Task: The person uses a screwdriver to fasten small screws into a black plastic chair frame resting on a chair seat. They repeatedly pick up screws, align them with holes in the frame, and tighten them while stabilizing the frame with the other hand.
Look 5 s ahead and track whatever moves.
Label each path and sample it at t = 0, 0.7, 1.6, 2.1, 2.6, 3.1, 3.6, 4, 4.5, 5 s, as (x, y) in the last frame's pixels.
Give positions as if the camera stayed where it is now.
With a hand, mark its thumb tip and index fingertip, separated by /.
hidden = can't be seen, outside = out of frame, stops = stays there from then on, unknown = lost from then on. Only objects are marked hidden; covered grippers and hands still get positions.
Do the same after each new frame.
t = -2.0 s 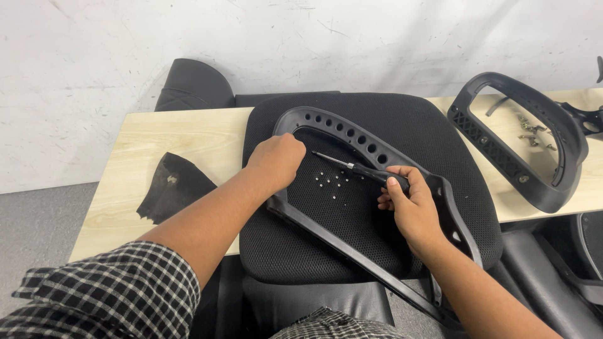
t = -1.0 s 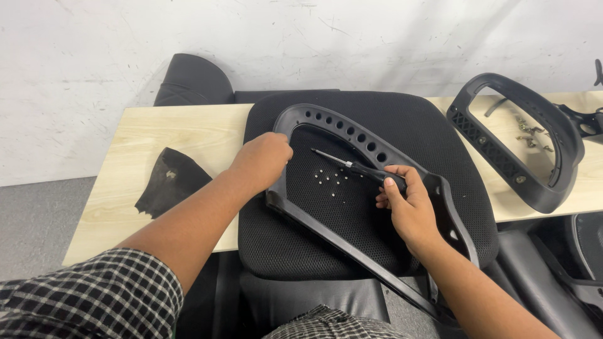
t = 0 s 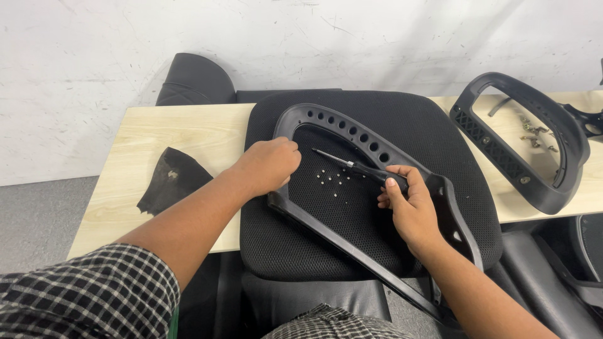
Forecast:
black-handled screwdriver: (364, 169) (364, 171) (364, 170) (366, 172) (371, 172) (389, 158) (388, 160) (387, 160) (384, 162) (380, 164)
left hand: (285, 173)/(287, 168) (273, 169)/(286, 165) (301, 146)/(314, 147) (328, 141)/(328, 149) (320, 149)/(320, 149) (302, 141)/(303, 141) (304, 141)/(309, 139) (306, 141)/(310, 141) (310, 144)/(313, 143) (309, 150)/(310, 150)
right hand: (389, 180)/(385, 172) (388, 180)/(385, 173) (390, 178)/(385, 172) (394, 180)/(386, 176) (403, 175)/(394, 171) (433, 161)/(416, 161) (434, 162)/(420, 161) (435, 161)/(419, 160) (429, 163)/(415, 163) (416, 164)/(406, 162)

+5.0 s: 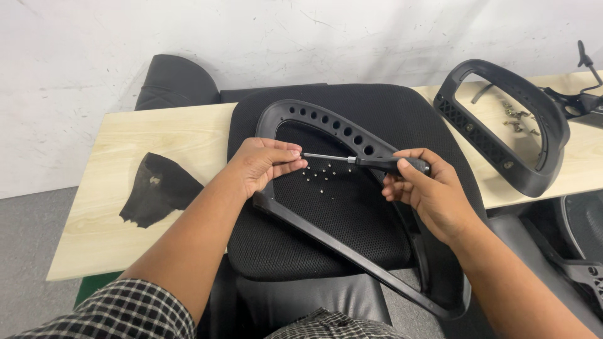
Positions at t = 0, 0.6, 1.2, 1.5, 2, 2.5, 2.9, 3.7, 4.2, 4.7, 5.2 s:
black-handled screwdriver: (367, 162) (367, 161) (393, 154) (388, 155) (381, 156) (380, 157) (378, 158) (368, 153) (365, 156) (357, 153) (335, 146)
small black screw: (301, 154) (304, 157) (323, 166) (328, 177) (324, 180) (323, 180) (322, 181) (320, 183) (319, 183) (319, 184) hidden
right hand: (404, 160)/(394, 159) (401, 163)/(402, 151) (431, 141)/(431, 137) (417, 140)/(424, 129) (406, 140)/(412, 128) (406, 140)/(413, 129) (403, 142)/(408, 130) (379, 146)/(374, 133) (381, 144)/(381, 138) (375, 143)/(384, 141) (343, 125)/(343, 119)

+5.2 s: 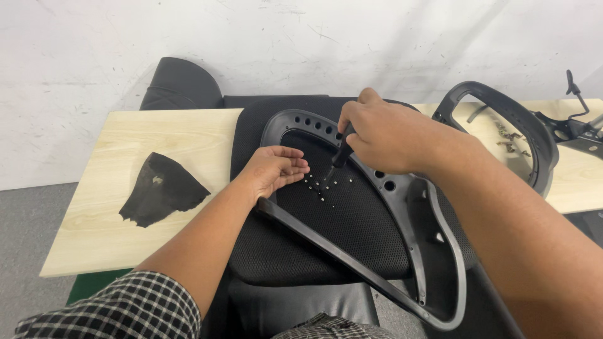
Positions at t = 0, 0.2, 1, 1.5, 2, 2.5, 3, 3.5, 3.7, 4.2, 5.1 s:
black-handled screwdriver: (341, 155) (337, 157) (338, 154) (341, 157) (341, 158) (351, 157) (395, 175) (398, 194) (393, 190) (379, 185) (380, 144)
left hand: (293, 166)/(301, 156) (295, 165)/(302, 156) (294, 166)/(302, 156) (296, 163)/(302, 156) (295, 165)/(302, 155) (294, 166)/(303, 154) (292, 165)/(303, 153) (270, 163)/(276, 150) (261, 173)/(267, 168) (230, 175)/(232, 178) (257, 182)/(242, 171)
right hand: (351, 136)/(350, 129) (337, 138)/(342, 138) (372, 148)/(342, 138) (348, 148)/(344, 151) (336, 134)/(350, 135) (351, 133)/(364, 142) (435, 146)/(424, 167) (437, 178)/(424, 188) (426, 178)/(421, 183) (387, 194)/(402, 182) (395, 123)/(405, 122)

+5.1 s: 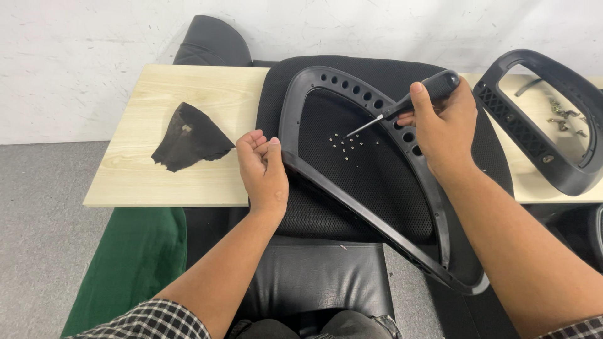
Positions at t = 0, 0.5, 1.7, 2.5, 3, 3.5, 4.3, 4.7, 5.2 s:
black-handled screwdriver: (399, 107) (384, 115) (404, 128) (409, 133) (408, 138) (404, 144) (405, 161) (396, 164) (390, 172)
black plastic chair frame with round holes: (363, 214) (363, 210) (362, 205) (359, 203) (358, 203) (359, 203) (352, 199) stops
left hand: (275, 140)/(262, 130) (276, 139)/(266, 131) (269, 145)/(270, 146) stops
right hand: (417, 85)/(427, 85) (401, 99)/(408, 97) (421, 122)/(432, 113) (425, 131)/(440, 120) (419, 140)/(434, 126) (409, 150)/(424, 134) (414, 167)/(428, 152) (399, 171)/(412, 157) (388, 184)/(404, 168)

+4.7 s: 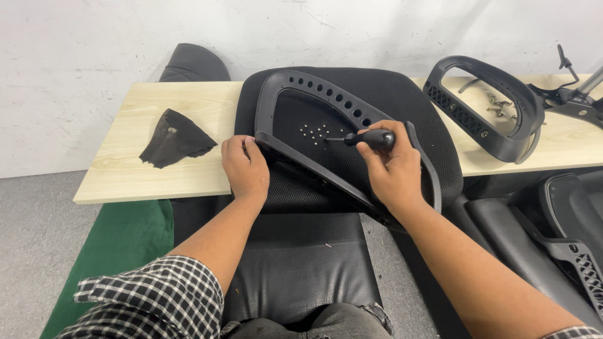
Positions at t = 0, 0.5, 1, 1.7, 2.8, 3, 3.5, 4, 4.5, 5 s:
black-handled screwdriver: (358, 139) (354, 146) (352, 149) (398, 116) (321, 115) (316, 108) (287, 109) (286, 114) (291, 115) (297, 122)
black plastic chair frame with round holes: (325, 174) (325, 176) (324, 175) (343, 170) (337, 192) (337, 194) (339, 199) (341, 195) (337, 184) (326, 208)
left hand: (249, 138)/(253, 143) (248, 139)/(253, 143) (249, 138)/(253, 143) (267, 132)/(266, 122) (287, 166)/(268, 144) (286, 172)/(269, 146) (287, 176)/(265, 148) (287, 177)/(262, 148) (300, 143)/(262, 163) (288, 147)/(265, 150)
right hand: (361, 145)/(370, 132) (353, 157)/(364, 142) (358, 160)/(366, 143) (424, 113)/(430, 104) (330, 108)/(333, 95) (319, 105)/(327, 82) (273, 82)/(299, 90) (296, 105)/(295, 109) (299, 105)/(296, 93) (307, 121)/(306, 103)

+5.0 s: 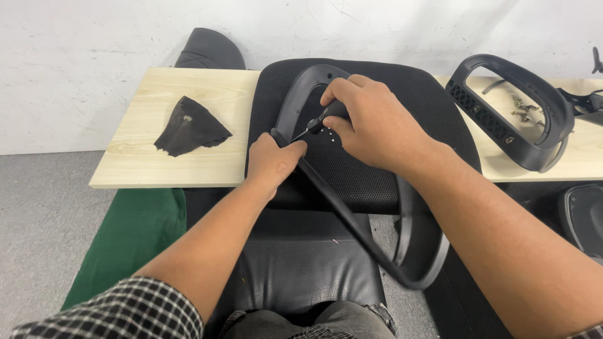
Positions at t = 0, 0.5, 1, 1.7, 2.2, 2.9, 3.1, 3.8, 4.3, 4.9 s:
black-handled screwdriver: (318, 122) (323, 114) (310, 111) (326, 106) (319, 89) (311, 85) (303, 81) (313, 82) (302, 88) (306, 86)
black plastic chair frame with round holes: (339, 209) (301, 221) (302, 221) (298, 215) (319, 199) (329, 186) (334, 188) stops
left hand: (304, 145)/(280, 146) (294, 136)/(294, 143) (293, 138)/(292, 142) (288, 140)/(282, 122) (301, 125)/(285, 111) (315, 146)/(282, 124) (318, 147)/(286, 126) (316, 148)/(292, 125) (316, 148)/(292, 126) (309, 143)/(293, 122)
right hand: (329, 122)/(329, 104) (327, 99)/(345, 88) (309, 101)/(313, 85) (334, 92)/(342, 88) (324, 77)/(330, 72) (305, 65)/(336, 72) (304, 70)/(304, 60) (313, 72)/(320, 54) (293, 81)/(290, 75) (310, 79)/(307, 82)

